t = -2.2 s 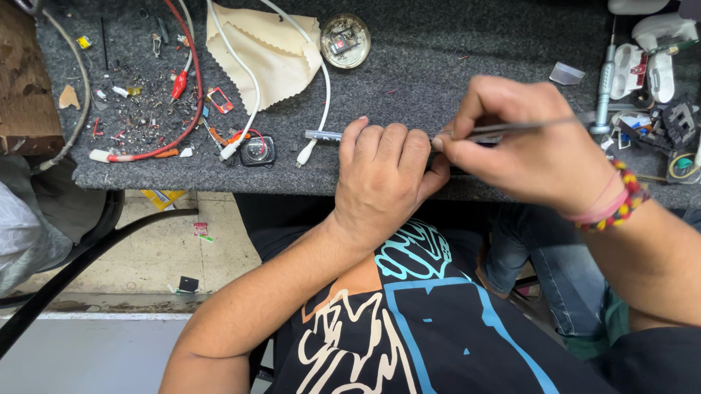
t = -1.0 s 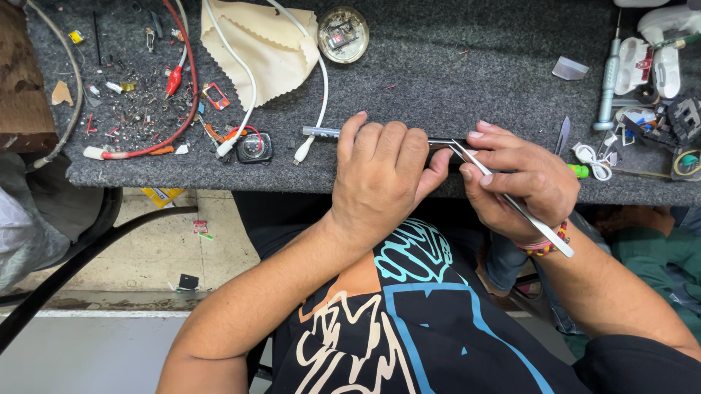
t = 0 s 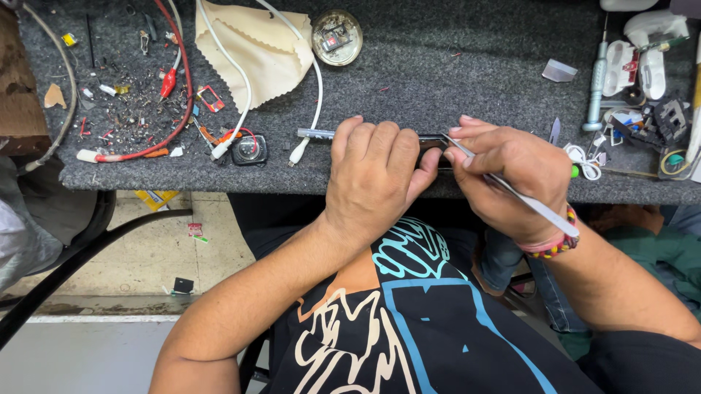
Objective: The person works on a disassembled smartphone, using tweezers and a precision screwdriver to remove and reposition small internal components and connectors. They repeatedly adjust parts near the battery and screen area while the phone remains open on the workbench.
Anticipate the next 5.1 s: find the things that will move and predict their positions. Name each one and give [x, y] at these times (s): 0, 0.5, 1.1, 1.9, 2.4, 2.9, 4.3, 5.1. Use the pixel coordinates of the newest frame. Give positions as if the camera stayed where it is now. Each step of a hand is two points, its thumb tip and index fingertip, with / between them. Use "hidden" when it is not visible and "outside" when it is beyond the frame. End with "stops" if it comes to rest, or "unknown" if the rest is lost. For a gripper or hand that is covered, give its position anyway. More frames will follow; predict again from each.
silver metal tweezers: [510, 187] [521, 128] [526, 180] [528, 174] [531, 107] [528, 87] [524, 204] [567, 139]
right hand: [446, 153]/[471, 164] [464, 143]/[487, 141] [447, 156]/[474, 156] [465, 153]/[490, 151] [468, 137]/[484, 129] [462, 129]/[476, 121] [479, 169]/[504, 174] [488, 149]/[504, 146]

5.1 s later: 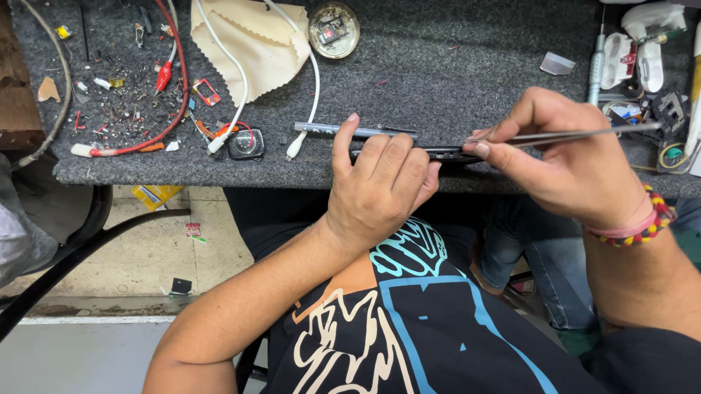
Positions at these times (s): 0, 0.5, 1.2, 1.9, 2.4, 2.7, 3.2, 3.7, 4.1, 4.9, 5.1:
silver metal tweezers: [564, 136] [540, 122] [546, 136] [541, 135] [552, 118] [544, 130] [540, 141] [534, 149] [546, 162] [532, 179] [521, 182]
black disassembled smartphone: [429, 153] [420, 153] [415, 161] [413, 150] [412, 153] [427, 153] [419, 155] [414, 158] [418, 160] [447, 155] [431, 164]
left hand: [433, 164]/[419, 153] [446, 195]/[459, 175] [439, 201]/[444, 172] [448, 176]/[451, 156] [438, 213]/[442, 196] [418, 184]/[420, 166] [429, 220]/[440, 193] [288, 140]/[285, 117] [328, 136]/[330, 112] [445, 209]/[459, 173] [450, 181]/[462, 149]
right hand: [486, 147]/[502, 144] [478, 145]/[490, 141] [464, 160]/[476, 153] [462, 145]/[480, 136] [464, 144]/[483, 138] [463, 150]/[481, 143] [465, 155]/[482, 144] [463, 158]/[481, 151] [469, 164]/[487, 159] [473, 163]/[492, 157] [463, 167]/[490, 155]

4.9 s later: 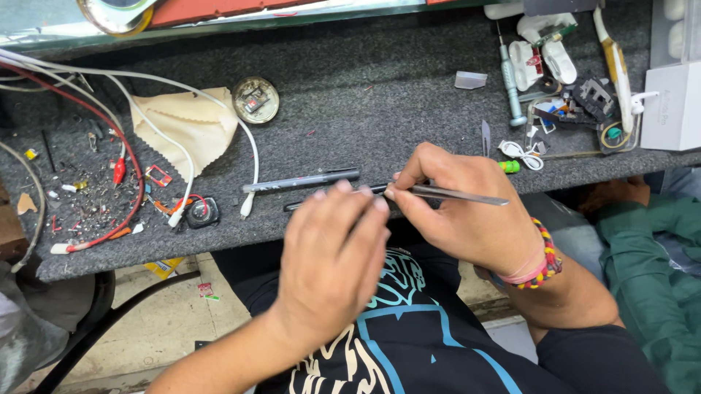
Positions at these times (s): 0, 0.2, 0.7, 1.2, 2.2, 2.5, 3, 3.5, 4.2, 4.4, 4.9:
silver metal tweezers: [449, 195] [443, 199] [444, 190] [454, 183] [426, 166] [419, 152] [425, 150] [429, 151] [420, 147] [419, 149] [409, 145]
black disassembled smartphone: [370, 190] [359, 201] [365, 195] [362, 194] [373, 184] [370, 176] [369, 177] [367, 179] [365, 182] stops
light blue precision screwdriver: [509, 81] [509, 81] [509, 81] [509, 81] [489, 89] [571, 134] [481, 209] [452, 238] [488, 178] [488, 172] [481, 150]
left hand: [381, 238]/[380, 204] [380, 212]/[381, 182] [379, 200]/[393, 165] [397, 199]/[403, 153] [409, 181]/[404, 170] [407, 173]/[404, 166] [406, 171]/[406, 167] [405, 172]/[404, 171] [403, 171]/[398, 170] [401, 174]/[396, 173] [400, 174]/[392, 174]
right hand: [394, 192]/[409, 183] [388, 197]/[408, 181] [388, 203]/[406, 177] [401, 203]/[419, 172] [508, 115]/[511, 90] [564, 140]/[575, 131] [441, 208]/[487, 197] [421, 216]/[451, 233] [442, 180]/[474, 171] [441, 177]/[472, 162] [437, 168]/[465, 149]

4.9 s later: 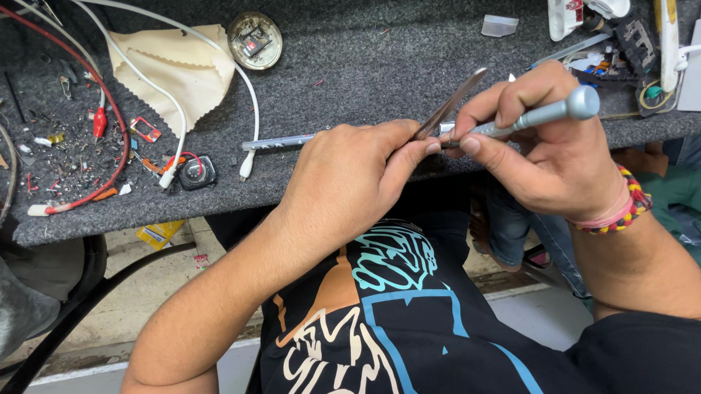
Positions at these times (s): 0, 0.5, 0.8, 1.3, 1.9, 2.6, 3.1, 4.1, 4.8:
silver metal tweezers: [444, 112] [442, 113] [435, 111] [417, 46] [393, 61] stops
black disassembled smartphone: [383, 155] [385, 156] [384, 155] [382, 158] [380, 161] [382, 158] [382, 161] [376, 163] [370, 150]
light blue precision screwdriver: [526, 119] [523, 106] [518, 99] [522, 107] [516, 113] [516, 109] [524, 148] [513, 151] [546, 193]
left hand: [433, 145]/[419, 145] [432, 148]/[419, 146] [431, 142]/[419, 143] [371, 104]/[364, 73] [406, 186]/[416, 152] [422, 173]/[420, 149] [403, 190]/[405, 174] [391, 192]/[393, 164] [391, 173]/[389, 148]
right hand: [472, 139]/[510, 117] [467, 135]/[503, 107] [466, 133]/[497, 104] [466, 135]/[500, 105] [459, 137]/[497, 112] [459, 134]/[496, 104] [465, 154]/[502, 140] [451, 156]/[492, 143] [484, 177]/[533, 179]

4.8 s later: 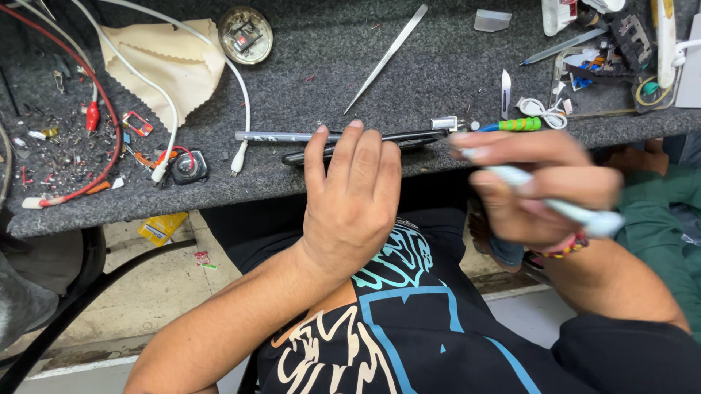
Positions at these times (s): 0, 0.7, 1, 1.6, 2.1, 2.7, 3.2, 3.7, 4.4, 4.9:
silver metal tweezers: [387, 58] [385, 83] [564, 82] [492, 205] [478, 211] [463, 216] [495, 142] [490, 93] [461, 103] [525, 173]
light blue precision screwdriver: [537, 190] [530, 31] stops
left hand: [387, 171]/[386, 146] [393, 183]/[392, 156] [392, 180]/[392, 155] [397, 179]/[391, 154] [398, 181]/[392, 155] [396, 181]/[392, 154] [397, 180]/[393, 159] [397, 175]/[394, 155] [406, 179]/[398, 162] [400, 169]/[397, 144]
right hand: [479, 176]/[527, 178] [396, 84]/[371, 64] [498, 79]/[507, 73] [465, 186]/[483, 196] [457, 193]/[474, 205] [447, 191]/[464, 203] [463, 146]/[488, 139] [459, 122]/[478, 104] [447, 126]/[460, 106] [484, 166]/[516, 151]

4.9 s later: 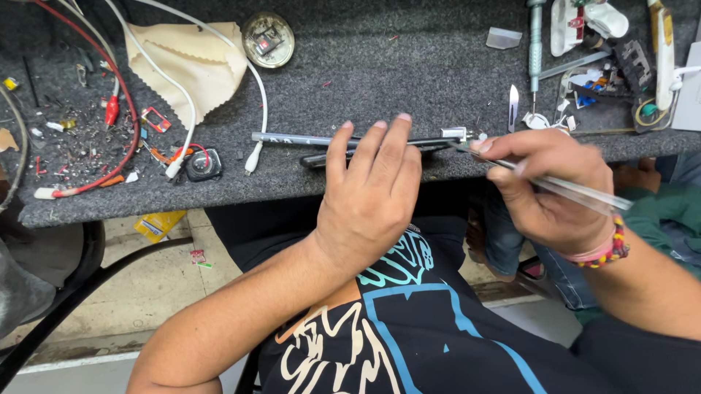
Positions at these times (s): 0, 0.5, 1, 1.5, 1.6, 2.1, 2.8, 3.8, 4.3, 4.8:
silver metal tweezers: [541, 180] [545, 145] [567, 134] [556, 119] [547, 116] [555, 112] [528, 99] [520, 135] [519, 137] [511, 151]
black disassembled smartphone: [381, 152] [378, 140] [381, 144] [387, 139] [386, 139] [377, 138] [378, 127] [391, 135] stops
left hand: [411, 170]/[409, 146] [419, 143]/[414, 116] [398, 124]/[389, 127] [377, 132]/[385, 98] [364, 133]/[375, 85] [355, 124]/[358, 95] [370, 138]/[373, 86] [405, 139]/[379, 120] [401, 140]/[378, 125] [407, 148]/[381, 129]
right hand: [494, 171]/[529, 158] [546, 155]/[557, 89] [545, 141]/[526, 130] [555, 100]/[511, 109] [509, 122]/[513, 105] [502, 121]/[515, 111] [480, 107]/[499, 96] [473, 124]/[499, 112] [472, 125]/[495, 123] [464, 130]/[485, 135]

